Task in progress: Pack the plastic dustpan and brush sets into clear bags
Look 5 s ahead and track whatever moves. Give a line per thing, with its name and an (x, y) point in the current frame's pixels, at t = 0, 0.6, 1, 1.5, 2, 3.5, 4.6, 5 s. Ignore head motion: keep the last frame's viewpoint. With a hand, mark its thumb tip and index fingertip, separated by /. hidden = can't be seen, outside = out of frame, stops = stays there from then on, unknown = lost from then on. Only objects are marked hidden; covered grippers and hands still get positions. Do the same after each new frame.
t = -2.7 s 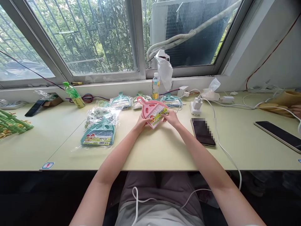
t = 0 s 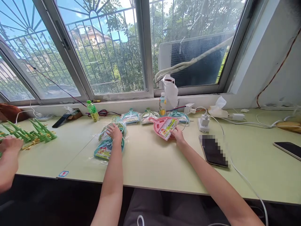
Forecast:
clear plastic bag: (114, 127) (145, 121) (150, 129) (145, 119) (146, 113) (155, 116) (163, 124) (162, 126)
left hand: (118, 128)/(115, 123) (139, 129)/(144, 131) (144, 123)/(145, 128) (143, 128)/(143, 128) (149, 125)/(149, 122) (158, 128)/(159, 126) (162, 130)/(161, 126) (159, 130)/(157, 126)

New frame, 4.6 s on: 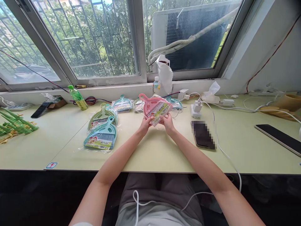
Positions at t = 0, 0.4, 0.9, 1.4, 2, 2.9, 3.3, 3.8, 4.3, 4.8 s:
pink dustpan and brush set: (156, 109) (155, 110) (149, 113) (152, 114) (158, 111) (142, 102) stops
clear plastic bag: (156, 111) (155, 113) (149, 115) (152, 115) (158, 112) (142, 103) stops
teal dustpan: (174, 104) (174, 104) (174, 104) (174, 104) (174, 104) (174, 104) (174, 104) (174, 104) (172, 105) (163, 107)
clear plastic bag: (176, 105) (176, 105) (176, 105) (176, 105) (176, 105) (176, 105) (176, 105) (176, 105) (173, 106) (164, 106)
left hand: (155, 117)/(154, 113) (152, 118)/(150, 113) (141, 116)/(143, 114) (147, 119)/(148, 116) (153, 124)/(147, 110) (134, 105)/(131, 100) (143, 109)/(147, 108) stops
right hand: (160, 115)/(163, 113) (161, 118)/(161, 116) (162, 119)/(159, 110) (164, 113)/(162, 111) (170, 114)/(169, 109) (152, 105)/(151, 102) (152, 102)/(153, 100) (161, 108)/(158, 109) (160, 108)/(160, 108) (166, 91)/(166, 94)

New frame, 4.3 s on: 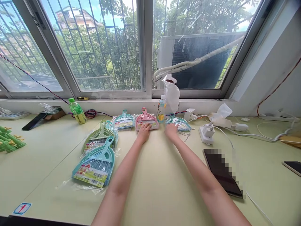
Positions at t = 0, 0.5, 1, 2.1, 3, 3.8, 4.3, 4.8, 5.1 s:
teal dustpan: (178, 124) (170, 128) (177, 139) (167, 136) (169, 134) (169, 138) (169, 140) (167, 141) (166, 142)
teal hand brush: (179, 125) hidden hidden (167, 136) (168, 137) (168, 141) (168, 142) (166, 143) (165, 144)
colorful paper label card: (182, 128) hidden hidden (172, 146) (178, 141) (176, 145) (176, 147) stops
clear plastic bag: (179, 126) (171, 127) (178, 138) (165, 136) (128, 122) (124, 131) (121, 139) stops
bagged teal dustpan sets: (95, 166) (95, 166) (95, 166) (95, 166) (95, 166) (95, 166) (88, 184) (99, 151) (94, 155)
left hand: (148, 131)/(152, 126) (148, 131)/(152, 125) (146, 132)/(147, 131) (157, 142)/(159, 137) (114, 129)/(117, 123) unknown
right hand: (166, 129)/(165, 129) (177, 115)/(177, 118) (193, 133)/(191, 138) (174, 144)/(178, 144) (179, 143)/(182, 139) (178, 147)/(180, 143) stops

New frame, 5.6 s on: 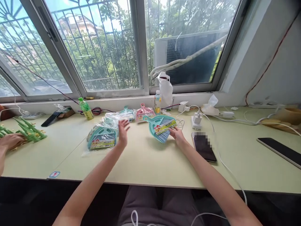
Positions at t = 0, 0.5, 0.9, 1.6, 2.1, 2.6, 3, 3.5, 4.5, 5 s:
teal dustpan: (161, 126) (155, 131) (155, 133) (163, 142) (152, 138) (154, 139) (167, 141) (167, 142) (167, 138) (171, 138)
teal hand brush: (160, 129) (156, 133) (156, 134) (160, 145) (176, 140) (177, 137) (171, 135) (169, 137) (167, 137) (172, 138)
colorful paper label card: (166, 127) (168, 126) (217, 137) stops
left hand: (120, 121)/(126, 120) (148, 127)/(150, 127) (147, 126)/(150, 127) (155, 128)/(157, 134) (142, 130)/(141, 135) (144, 132)/(143, 137) (153, 136)/(151, 133) (152, 137)/(158, 133) (151, 134)/(156, 131) (153, 132)/(146, 127)
right hand: (168, 128)/(170, 126) (171, 126)/(169, 127) (192, 118)/(183, 118) (158, 133)/(160, 135) (172, 131)/(176, 132) (173, 130)/(175, 129) (164, 136)/(162, 133) (161, 137)/(157, 134) (177, 125)/(174, 122) (203, 131)/(204, 130)

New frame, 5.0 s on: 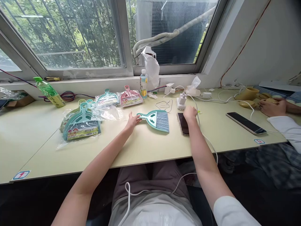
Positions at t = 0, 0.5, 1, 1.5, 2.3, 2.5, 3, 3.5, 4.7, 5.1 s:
teal dustpan: (157, 121) (145, 117) (143, 114) (142, 114) (144, 111) (147, 112) (147, 111) (142, 112) (144, 108) (145, 107)
teal hand brush: (158, 120) (146, 118) (144, 115) (143, 115) (145, 112) (148, 112) (147, 111) (143, 113) (145, 108) (146, 107)
colorful paper label card: (198, 113) (157, 112) (152, 114) (147, 117) (150, 112) (152, 113) (151, 113) (148, 113) (149, 109) (150, 110)
clear plastic bag: (108, 112) (108, 112) (108, 112) (108, 112) (108, 112) (106, 111) (102, 107) (116, 100) (125, 92) (140, 91)
left hand: (140, 116)/(132, 112) (132, 111)/(124, 106) (141, 114)/(131, 105) (142, 119)/(134, 108) (132, 109)/(134, 108) (120, 114)/(117, 109) (112, 110)/(114, 103) (123, 111)/(128, 109) (120, 104)/(111, 102) (139, 110)/(142, 109)
right hand: (186, 111)/(186, 111) (154, 112)/(151, 109) (142, 124)/(140, 114) (145, 121)/(139, 111) (149, 115)/(150, 113) (151, 115)/(151, 113) (150, 115)/(151, 112) (147, 115)/(148, 112) (148, 112)/(150, 110) (148, 112)/(150, 110)

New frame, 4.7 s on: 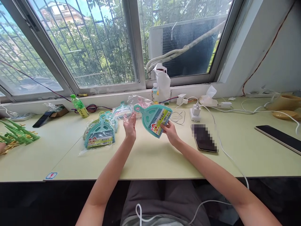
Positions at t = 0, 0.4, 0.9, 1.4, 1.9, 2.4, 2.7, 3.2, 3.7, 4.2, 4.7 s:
teal dustpan: (156, 119) (157, 118) (158, 117) (159, 116) (157, 117) (157, 118) (162, 115) (162, 116) (159, 117) (159, 119) (156, 116)
teal hand brush: (157, 120) (158, 119) (159, 118) (160, 116) (158, 117) (157, 119) (162, 115) (162, 117) (160, 118) (159, 121) (156, 118)
clear plastic bag: (138, 105) (152, 105) (155, 107) (156, 109) (156, 110) (156, 112) (161, 112) (161, 115) (159, 118) (158, 122) (156, 118)
left hand: (134, 116)/(125, 113) (151, 121)/(154, 120) (154, 124)/(157, 120) (159, 127)/(156, 121) (156, 127)/(146, 119) (153, 125)/(145, 119) (155, 123)/(157, 122) (161, 129)/(161, 125) (160, 129)/(158, 124) (160, 129)/(157, 126) (153, 126)/(149, 121)
right hand: (160, 124)/(161, 121) (160, 123)/(162, 122) (161, 123)/(163, 122) (162, 123)/(164, 121) (160, 124)/(163, 123) (159, 125)/(161, 123) (163, 122)/(165, 121) (162, 123)/(165, 122) (160, 125)/(164, 123) (161, 125)/(163, 124) (163, 125)/(163, 129)

